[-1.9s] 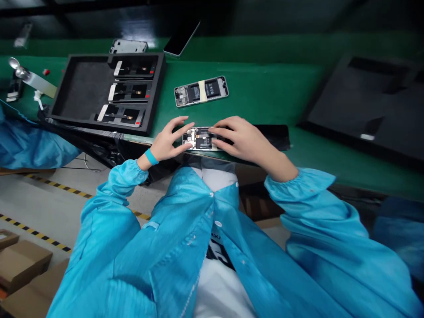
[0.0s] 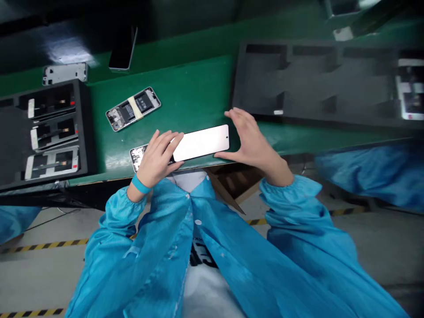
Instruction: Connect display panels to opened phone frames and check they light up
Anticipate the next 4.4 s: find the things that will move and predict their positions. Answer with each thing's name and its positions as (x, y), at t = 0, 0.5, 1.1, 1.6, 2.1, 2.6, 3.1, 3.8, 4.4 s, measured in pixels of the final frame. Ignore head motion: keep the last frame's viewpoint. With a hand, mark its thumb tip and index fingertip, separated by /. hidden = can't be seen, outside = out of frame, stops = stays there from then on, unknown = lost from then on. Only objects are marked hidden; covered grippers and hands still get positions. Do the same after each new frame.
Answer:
black phone display panel: (201, 142) (203, 142) (203, 142) (198, 144) (198, 144) (198, 143) (198, 143) (195, 144) (191, 138)
left hand: (182, 159)/(183, 134) (182, 161)/(177, 133) (184, 165)/(178, 140) (171, 167)/(164, 134) (157, 167)/(157, 138) (154, 167)/(160, 141) (154, 165)/(161, 139) (151, 153)/(153, 148) (149, 153)/(145, 153)
right hand: (215, 155)/(225, 109) (215, 153)/(222, 109) (218, 154)/(226, 112) (215, 154)/(220, 114) (215, 155)/(220, 114) (214, 153)/(216, 116) (213, 152)/(215, 117) (214, 152)/(214, 118) (213, 140)/(204, 125)

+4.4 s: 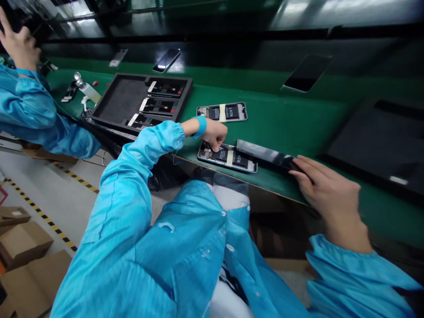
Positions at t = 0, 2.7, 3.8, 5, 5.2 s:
black phone display panel: hidden hidden (250, 172) (281, 166) (281, 166)
left hand: (213, 151)/(210, 149) (202, 147)/(212, 133) (223, 152)/(238, 128) (212, 163)/(216, 144) (212, 163)/(216, 146)

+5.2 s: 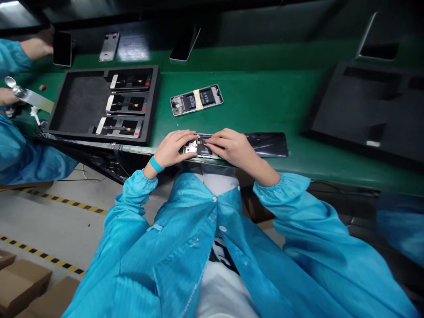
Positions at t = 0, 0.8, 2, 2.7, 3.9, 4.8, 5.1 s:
black phone display panel: (261, 145) (261, 145) (261, 145) (256, 145) (254, 144) (253, 145) (249, 143)
left hand: (197, 156)/(198, 137) (193, 154)/(199, 144) (190, 153)/(196, 134) (206, 161)/(215, 132) (229, 160)/(238, 129) (222, 155)/(236, 127) (221, 155)/(235, 126)
right hand: (207, 145)/(204, 144) (207, 146)/(203, 146) (199, 150)/(195, 144) (223, 159)/(222, 131) (252, 159)/(268, 122) (319, 146)/(304, 125) (285, 151)/(287, 125)

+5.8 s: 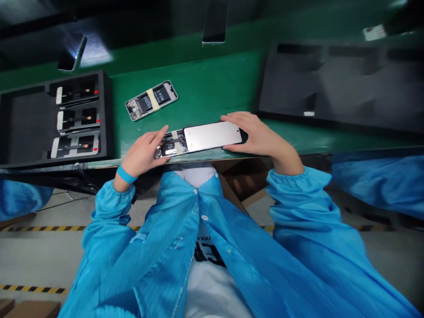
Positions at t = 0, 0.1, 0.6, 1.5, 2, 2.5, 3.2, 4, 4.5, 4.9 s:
black phone display panel: (213, 136) (215, 136) (216, 138) (232, 149) (230, 148) (219, 139) (213, 134) (211, 134) (201, 164) (187, 202)
left hand: (165, 157)/(168, 126) (167, 157)/(171, 126) (175, 160)/(167, 123) (174, 154)/(173, 138) (176, 155)/(172, 137) (174, 160)/(157, 122) (170, 157)/(166, 126) (165, 144)/(159, 144) (133, 116)/(146, 103) (170, 206)/(183, 191)
right hand: (223, 147)/(218, 119) (222, 147)/(218, 119) (223, 146)/(220, 118) (228, 154)/(225, 118) (226, 153)/(224, 116) (221, 147)/(219, 118) (219, 146)/(218, 120) (218, 144)/(219, 120) unknown

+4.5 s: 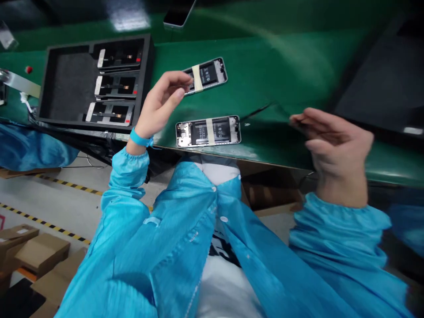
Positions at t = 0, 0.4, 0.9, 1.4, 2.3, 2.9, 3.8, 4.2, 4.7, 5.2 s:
black phone display panel: (234, 158) (211, 193) (184, 174) (167, 169) (192, 208) (196, 233) (198, 233) (194, 230) (191, 208) (189, 195)
opened phone frame with taped battery: (198, 78) (198, 78) (198, 78) (198, 79) (222, 137) (227, 169) (227, 174) (225, 172) (214, 167) (208, 163)
left hand: (182, 87)/(192, 78) (196, 195)/(213, 184) (171, 178)/(178, 169) (146, 169)/(151, 167) (166, 202)/(171, 194) (162, 225)/(167, 215) (161, 224)/(166, 215) (162, 223)/(171, 215) unknown

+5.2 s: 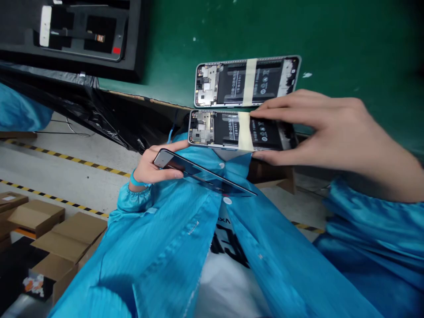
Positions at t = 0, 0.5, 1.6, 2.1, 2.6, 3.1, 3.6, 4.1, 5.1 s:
black phone display panel: (204, 174) (208, 162) (188, 169) (186, 168) (187, 168) (186, 168) (189, 168) (184, 175) (203, 176)
opened phone frame with taped battery: (244, 130) (243, 119) (252, 77) (249, 77) (245, 76) (246, 76) (247, 76) (250, 76) (250, 76)
left hand: (181, 179)/(189, 147) (191, 166)/(194, 142) (183, 176)/(190, 160) (182, 175)/(189, 160) (183, 176)/(188, 163) (182, 176)/(187, 162) (183, 177)/(188, 159) (172, 177)/(166, 182) (193, 180)/(185, 178)
right hand: (253, 150)/(247, 120) (245, 144)/(249, 106) (272, 113)/(274, 48) (267, 108)/(264, 53) (269, 105)/(258, 59) (268, 107)/(258, 60) (269, 105)/(259, 59) (229, 178)/(226, 143) (217, 196)/(224, 169)

